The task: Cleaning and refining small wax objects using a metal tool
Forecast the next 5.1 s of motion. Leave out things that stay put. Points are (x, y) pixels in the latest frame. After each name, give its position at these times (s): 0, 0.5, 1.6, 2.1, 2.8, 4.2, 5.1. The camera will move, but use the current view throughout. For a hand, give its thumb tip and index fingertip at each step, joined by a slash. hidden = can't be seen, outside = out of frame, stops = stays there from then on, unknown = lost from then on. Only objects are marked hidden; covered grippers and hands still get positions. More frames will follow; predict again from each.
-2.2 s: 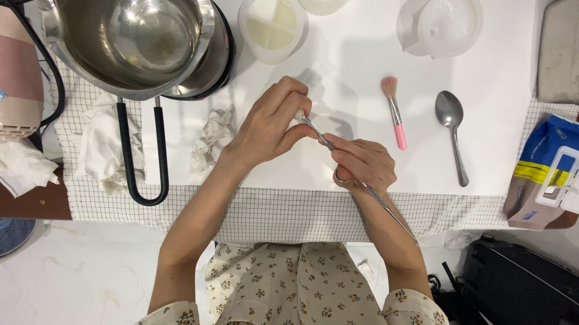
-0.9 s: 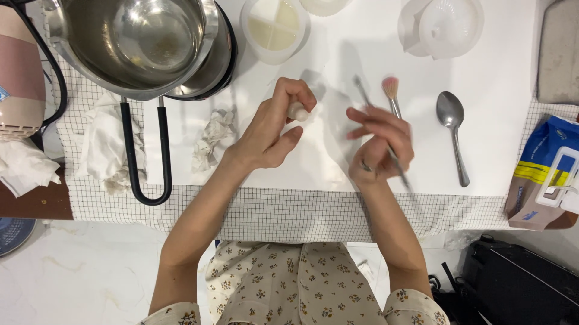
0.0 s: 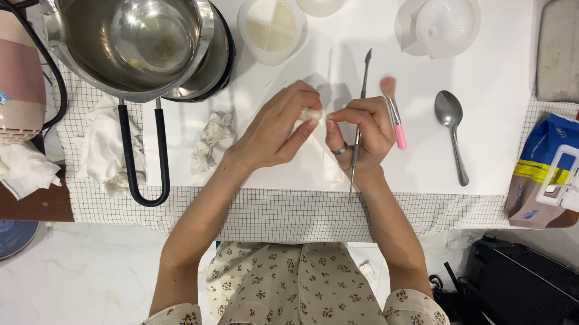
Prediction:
metal sculpting tool: (359, 125) (357, 123) (364, 177) (354, 181) (355, 182) (372, 184) (367, 186)
small white wax figure: (311, 115) (297, 100) (301, 108) stops
left hand: (315, 115)/(324, 111) (296, 102)/(314, 94) (294, 100)/(312, 108) (295, 104)/(311, 110) (298, 105)/(314, 119) (303, 111)/(312, 108) (311, 119)/(316, 115)
right hand: (326, 120)/(331, 116) (328, 105)/(340, 107) (344, 171)/(341, 160) (334, 166)/(332, 159) (332, 166)/(330, 159) (349, 178)/(347, 162) (337, 173)/(339, 159)

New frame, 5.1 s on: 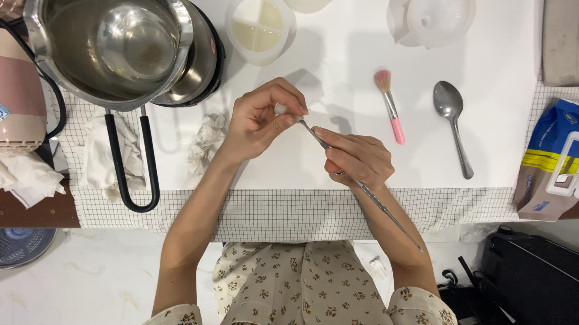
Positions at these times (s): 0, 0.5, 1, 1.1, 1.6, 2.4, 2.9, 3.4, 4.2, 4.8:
metal sculpting tool: (359, 183) (365, 176) (370, 177) (368, 176) (370, 175) (377, 170) (376, 135) (364, 102) (325, 150) (324, 150)
small white wax figure: (289, 111) (291, 111) (285, 105) (286, 106) (290, 109) (279, 99) (285, 98) (292, 96) (270, 93) (272, 99)
left hand: (298, 117)/(303, 113) (291, 114)/(291, 108) (288, 108)/(295, 100) (290, 109)/(297, 102) (297, 114)/(303, 107) (282, 104)/(286, 88) (286, 99)/(299, 94) (284, 92)/(306, 101) (294, 110)/(287, 94) (292, 102)/(284, 106)
right hand: (328, 171)/(330, 156) (337, 167)/(338, 151) (341, 173)/(345, 156) (338, 172)/(340, 155) (333, 165)/(334, 149) (342, 165)/(346, 149) (361, 145)/(366, 133) (360, 105)/(365, 97) (307, 131)/(299, 118) (305, 131)/(295, 119)

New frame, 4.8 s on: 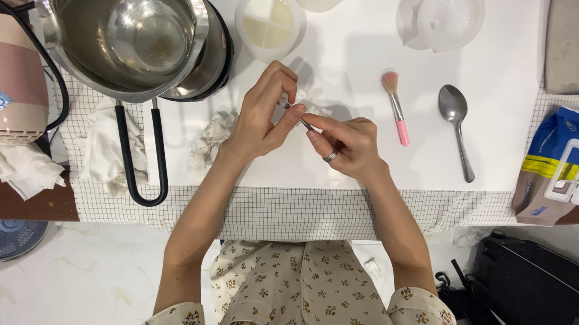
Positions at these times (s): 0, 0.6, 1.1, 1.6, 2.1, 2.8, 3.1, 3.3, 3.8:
metal sculpting tool: (331, 150) (331, 150) (330, 149) (333, 152) (334, 152) (353, 132) (360, 123) (367, 124) (348, 120)
small white wax figure: (283, 97) (283, 98) (277, 110) (274, 119) (276, 121) hidden hidden hidden (197, 26)
left hand: (304, 101)/(294, 105) (308, 104)/(290, 107) (305, 107)/(282, 118) (305, 112)/(274, 125) (302, 111)/(273, 130) (293, 99)/(296, 98) (313, 166)/(320, 156) (258, 94)/(262, 101) (185, 6)/(196, 10)
right hand: (313, 130)/(303, 119) (315, 129)/(305, 117) (311, 131)/(301, 120) (314, 136)/(303, 129) (313, 135)/(303, 128) (338, 116)/(335, 111) (352, 112)/(349, 106) (362, 114)/(356, 108) (343, 109)/(337, 104)

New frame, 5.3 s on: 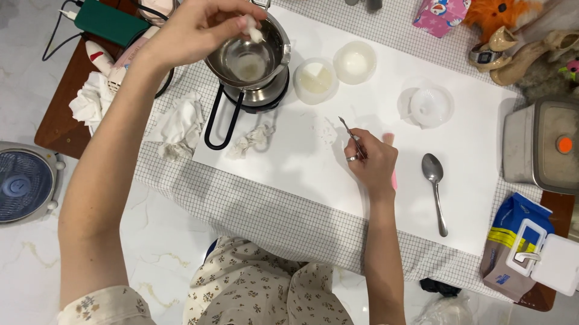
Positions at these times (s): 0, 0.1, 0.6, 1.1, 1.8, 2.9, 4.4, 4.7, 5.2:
metal sculpting tool: (360, 150) (360, 151) (358, 149) (358, 147) (359, 145) (368, 148) (357, 161) (355, 163) (349, 170)
small white wax figure: (252, 30) (250, 31) (238, 57) (248, 58) (253, 42) (334, 121) (335, 147) (337, 152) (337, 157)
left hand: (248, 20)/(266, 19) (242, 19)/(262, 20) (233, 49)/(247, 46) (238, 61)/(241, 53) (250, 50)/(250, 43) (335, 124)/(344, 115) (336, 144)/(339, 130) (337, 151)/(340, 138) (332, 153)/(340, 147)
right hand: (358, 142)/(352, 136) (357, 142)/(351, 138) (357, 140)/(349, 135) (355, 138)/(349, 133) (354, 133)/(349, 130) (360, 130)/(357, 125) (329, 167)/(338, 143) (342, 159)/(335, 154) (347, 155)/(332, 151)

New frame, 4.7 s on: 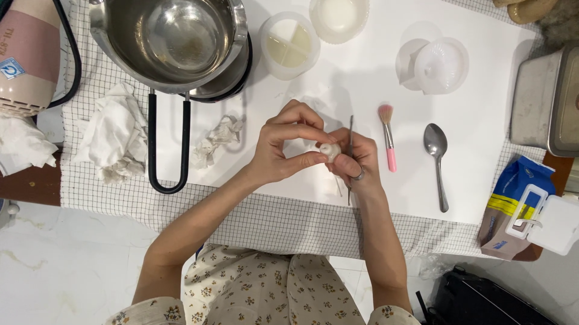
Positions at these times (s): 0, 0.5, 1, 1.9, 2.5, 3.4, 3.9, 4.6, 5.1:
metal sculpting tool: (350, 158) (342, 164) (342, 167) (360, 140) (397, 152) (370, 140) (362, 132) (353, 131) (357, 128)
small white wax figure: (329, 152) (328, 156) (330, 160) (306, 131) (291, 97) (299, 109) (293, 117) (304, 123) (322, 123)
left hand: (331, 158)/(334, 140) (324, 161)/(334, 150) (328, 156)/(334, 154) (325, 137)/(322, 127) (278, 86)/(294, 79) (299, 108)/(304, 97) (298, 120)/(300, 107) (312, 131)/(311, 115) (292, 120)/(303, 98)
right hand: (335, 156)/(325, 146) (339, 147)/(321, 141) (339, 146)/(320, 151) (364, 126)/(360, 119) (448, 133)/(429, 127) (415, 152)/(387, 145) (398, 136)/(372, 133) (387, 134)/(364, 130) (406, 129)/(378, 128)

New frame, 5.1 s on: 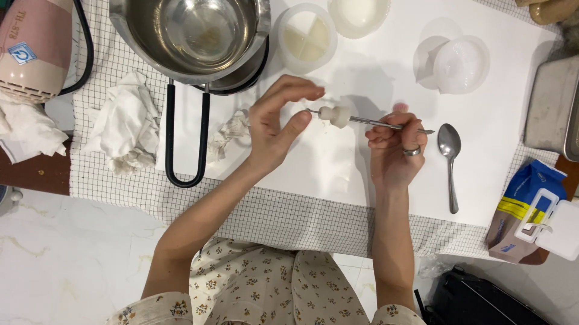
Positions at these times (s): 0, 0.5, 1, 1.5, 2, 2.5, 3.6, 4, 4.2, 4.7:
metal sculpting tool: (370, 122) (377, 123) (381, 125) (413, 133) (407, 135) (371, 127) (389, 126) (389, 124) (389, 124) (427, 129)
small white wax figure: (335, 116) (340, 118) (336, 109) (407, 140) (399, 149) (335, 131) (342, 137) (344, 139) (343, 139) (336, 141)
left hand: (312, 112)/(323, 90) (323, 116)/(324, 112) (316, 96)/(317, 101) (337, 115)/(336, 116) (340, 116)/(321, 124) (346, 141)/(348, 119) (347, 146)/(343, 136) (347, 146)/(346, 139) (346, 146)/(343, 142) (327, 126)/(342, 106)
right hand: (422, 125)/(392, 123) (419, 122)/(402, 126) (427, 133)/(408, 137) (436, 118)/(430, 126) (426, 118)/(420, 129) (410, 114)/(390, 123) (380, 121)/(368, 130) (382, 119)/(369, 129) (384, 120)/(370, 130) (430, 125)/(409, 129)

